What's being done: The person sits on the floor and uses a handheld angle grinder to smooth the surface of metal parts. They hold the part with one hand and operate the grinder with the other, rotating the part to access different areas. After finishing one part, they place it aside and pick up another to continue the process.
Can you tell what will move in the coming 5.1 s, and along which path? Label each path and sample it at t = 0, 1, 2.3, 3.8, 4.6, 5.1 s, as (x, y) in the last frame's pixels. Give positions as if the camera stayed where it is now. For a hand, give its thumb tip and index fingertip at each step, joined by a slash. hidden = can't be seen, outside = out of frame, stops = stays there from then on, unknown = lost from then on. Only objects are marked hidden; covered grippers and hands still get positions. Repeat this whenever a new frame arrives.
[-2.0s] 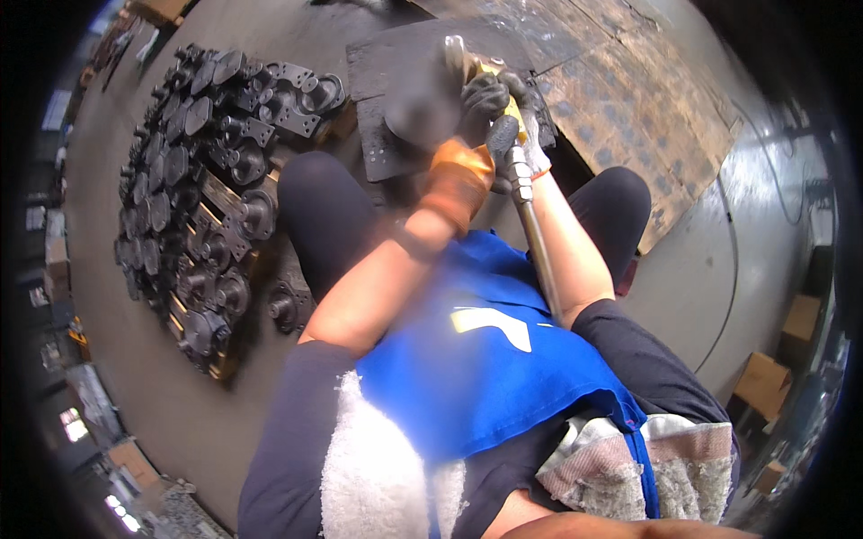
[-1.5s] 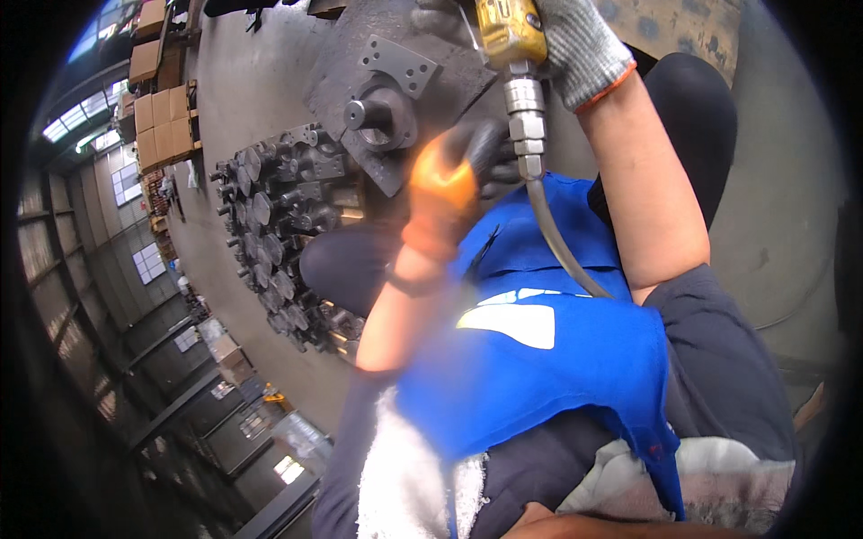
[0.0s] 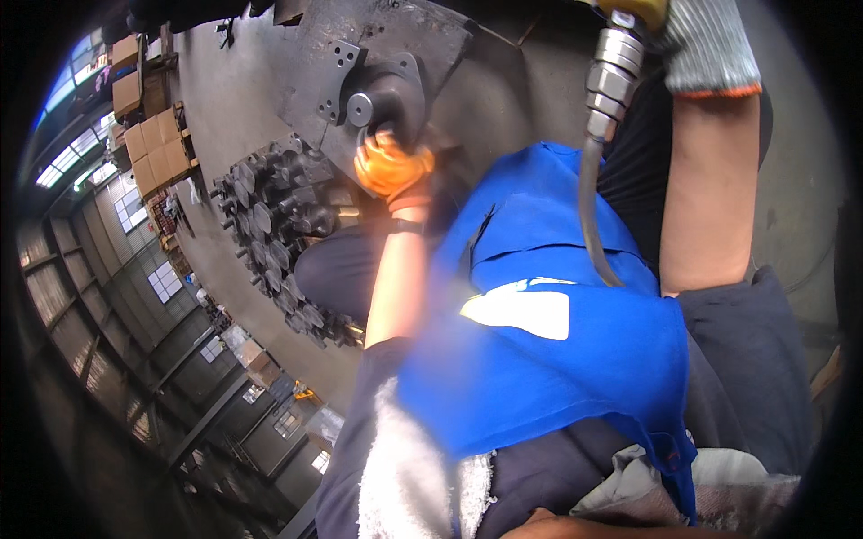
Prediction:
yellow pneumatic angle grinder: (631, 11) outside (363, 54) (307, 103) (304, 98) (373, 120)
metal flange part with drilled bracket: (378, 97) (326, 100) (278, 167) stops
left hand: (419, 140)/(390, 131) (305, 145)/(314, 138) (439, 85)/(431, 63) (369, 90)/(377, 90) (345, 87)/(367, 86) (425, 136)/(420, 114)
right hand: outside outside (325, 80)/(330, 85) (290, 129)/(293, 133) (285, 127)/(291, 127) (365, 149)/(375, 133)

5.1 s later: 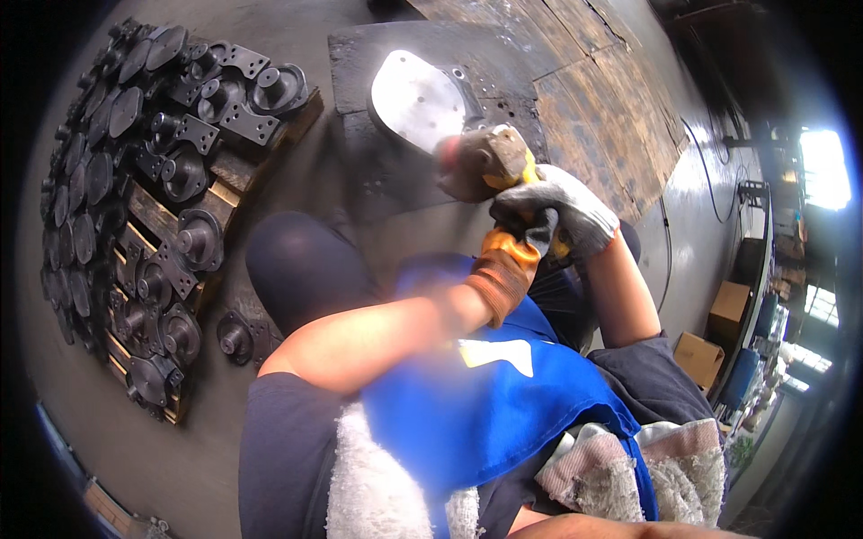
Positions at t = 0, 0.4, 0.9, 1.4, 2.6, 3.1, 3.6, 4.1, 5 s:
yellow pneumatic angle grinder: (512, 182) (502, 175) (492, 162) (520, 161) (515, 148) (517, 177) (533, 195) (509, 128) (487, 85)
left hand: (544, 233)/(541, 214) (537, 231)/(534, 216) (526, 236)/(521, 227) (526, 225)/(528, 214) (544, 188)/(529, 203) (532, 251)/(534, 240) (539, 264)/(540, 253) (517, 196)/(512, 191) (527, 127)/(490, 133)
right hand: (509, 200)/(501, 190) (498, 185)/(483, 187) (478, 181)/(473, 176) (507, 166)/(492, 163) (512, 151)/(500, 153) (512, 184)/(503, 180) (523, 212)/(514, 199) (512, 131)/(489, 121) (496, 76)/(471, 72)

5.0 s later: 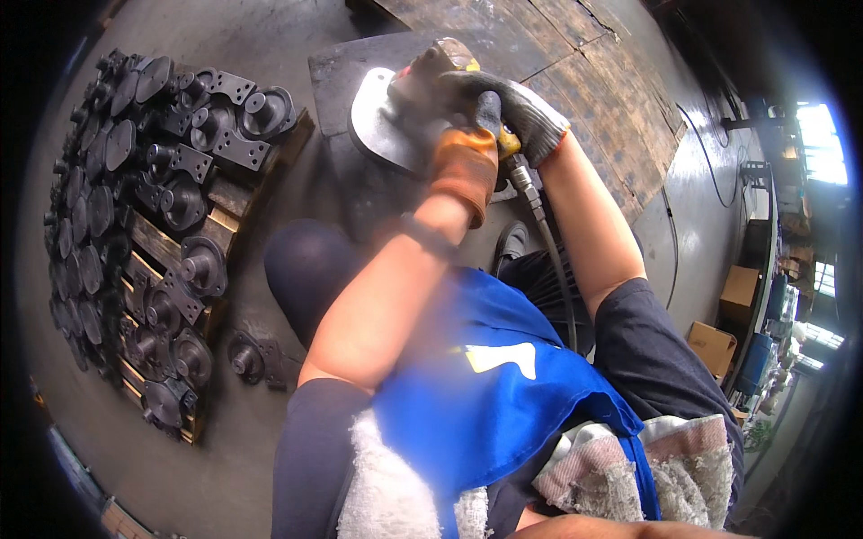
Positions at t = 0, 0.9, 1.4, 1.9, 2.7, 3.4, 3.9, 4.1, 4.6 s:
yellow pneumatic angle grinder: (468, 94) (495, 122) (468, 89) (443, 81) (436, 84) (463, 83) (436, 106) (497, 173) (501, 202)
left hand: (513, 134)/(477, 143) (509, 174)/(497, 169) (492, 131)/(486, 136) (475, 118)/(472, 115) (470, 121)/(464, 129) (487, 115)/(473, 127) (469, 151)/(466, 142) (534, 202)/(517, 189) (544, 235)/(527, 225)
right hand: (474, 86)/(449, 83) (493, 114)/(469, 112) (459, 90)/(433, 84) (441, 90)/(414, 80) (432, 99)/(408, 89) (463, 73)/(438, 72) (434, 126)/(407, 108) (490, 184)/(483, 179) (487, 219)/(483, 214)

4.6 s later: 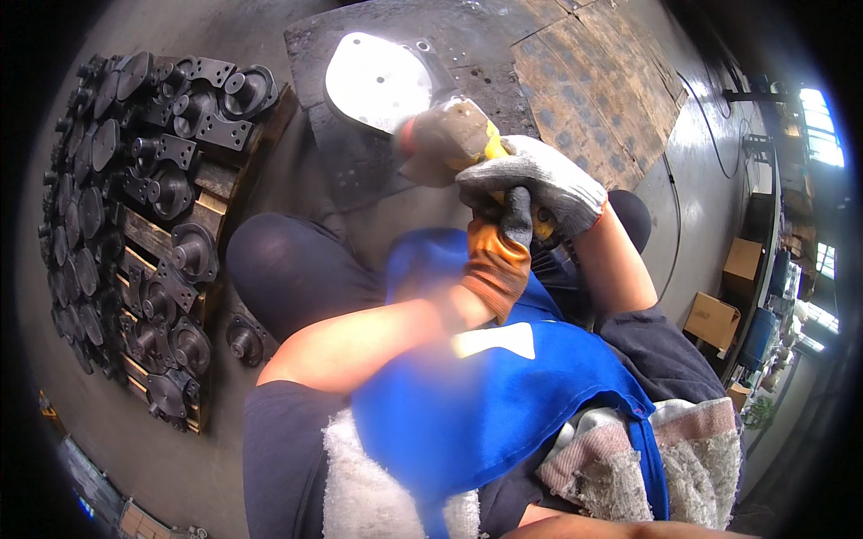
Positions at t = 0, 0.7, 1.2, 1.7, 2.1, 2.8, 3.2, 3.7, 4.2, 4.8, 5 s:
yellow pneumatic angle grinder: (491, 162) (505, 146) (501, 118) (488, 92) (508, 133) (499, 127) (513, 161) (503, 162) (505, 139) (456, 121) (569, 120)
left hand: (539, 196)/(521, 187) (545, 203)/(526, 186) (529, 150)/(533, 151) (528, 125)/(512, 135) (530, 190)/(536, 155) (520, 177)/(512, 159) (533, 226)/(532, 180) (520, 233)/(519, 214) (516, 196)/(507, 188) (481, 177)/(475, 156) (495, 154)/(488, 158)
right hand: (474, 179)/(470, 175) (495, 154)/(485, 155) (492, 114)/(474, 117) (478, 82)/(456, 83) (500, 135)/(488, 140) (489, 123)/(479, 133) (506, 162)/(496, 165) (483, 170)/(478, 171) (491, 143)/(481, 143) (438, 124)/(428, 122) (569, 95)/(544, 102)

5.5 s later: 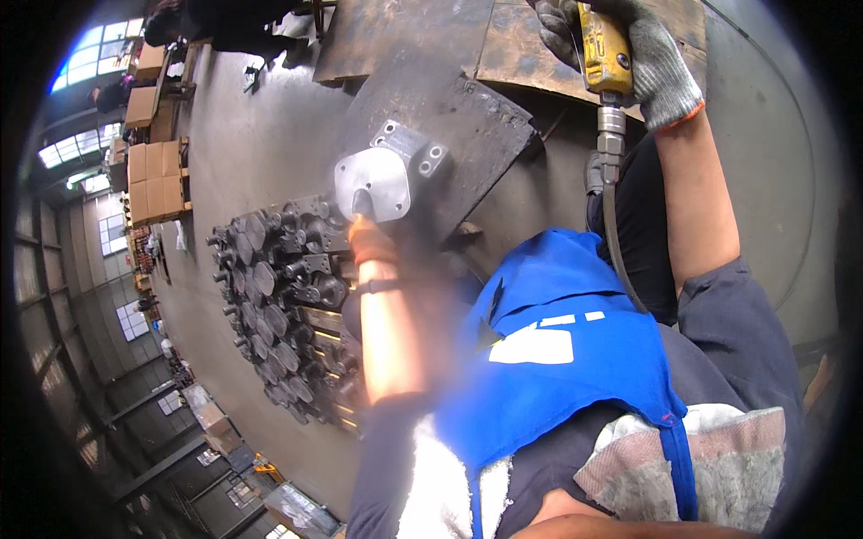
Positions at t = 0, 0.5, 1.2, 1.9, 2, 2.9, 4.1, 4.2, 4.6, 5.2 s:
yellow pneumatic angle grinder: (603, 43) (609, 4) outside (504, 72) (482, 106) (477, 110) (472, 117) (475, 116) (467, 137) (466, 108)
metal flange part with drilled bracket: (384, 178) (381, 85) (446, 4) stops
metal flange part with drilled bracket: (360, 327) (360, 327) (360, 327) (360, 327) (360, 327) (360, 327) (361, 324) (362, 321) (363, 307) (361, 193)
left hand: (358, 186)/(370, 185) (362, 55)/(348, 72) outside (348, 362)/(351, 368) (375, 401)/(385, 403) (442, 359)/(439, 371) (358, 314)/(357, 325) (361, 308)/(358, 320) (355, 305)/(358, 312) (370, 186)/(348, 180)
right hand: outside outside outside (470, 55)/(464, 55) (447, 97)/(444, 94) (459, 117)/(459, 111) (461, 119)/(464, 119) (466, 117)/(469, 119) (453, 142)/(458, 145) (440, 113)/(438, 112)

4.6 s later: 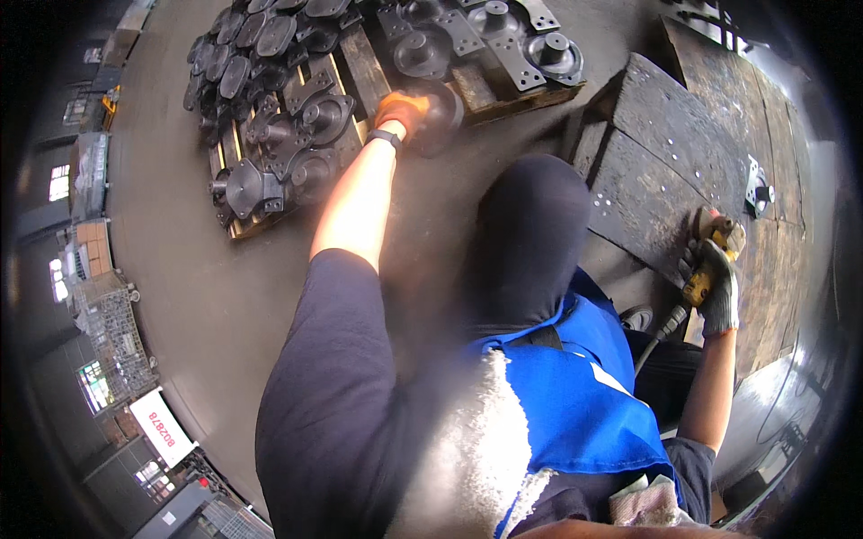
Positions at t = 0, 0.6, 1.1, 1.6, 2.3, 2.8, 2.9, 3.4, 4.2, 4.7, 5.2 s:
yellow pneumatic angle grinder: (711, 256) (757, 295) (756, 315) (750, 292) (743, 296) (708, 244) (711, 248) (702, 244) (702, 249) (707, 264) (685, 285)
metal flange part with drilled bracket: (423, 116) (669, 150) (668, 186) stops
left hand: (422, 104)/(405, 108) (666, 152)/(657, 114) (716, 280)/(713, 238) (757, 329)/(751, 323) (746, 317)/(756, 312) (685, 288)/(697, 266) (684, 292)/(697, 268) (677, 294)/(697, 277) (674, 292)/(687, 279) (681, 295)/(700, 288) (650, 295)/(658, 289)
right hand: (707, 243)/(697, 239) (762, 283)/(752, 264) (770, 310)/(763, 292) (756, 291)/(745, 274) (741, 298)/(732, 286) (715, 269)/(708, 251) (714, 259)/(703, 246) (703, 252)/(695, 251) (703, 264)/(695, 260) (707, 268)/(695, 261) (685, 290)/(676, 280)

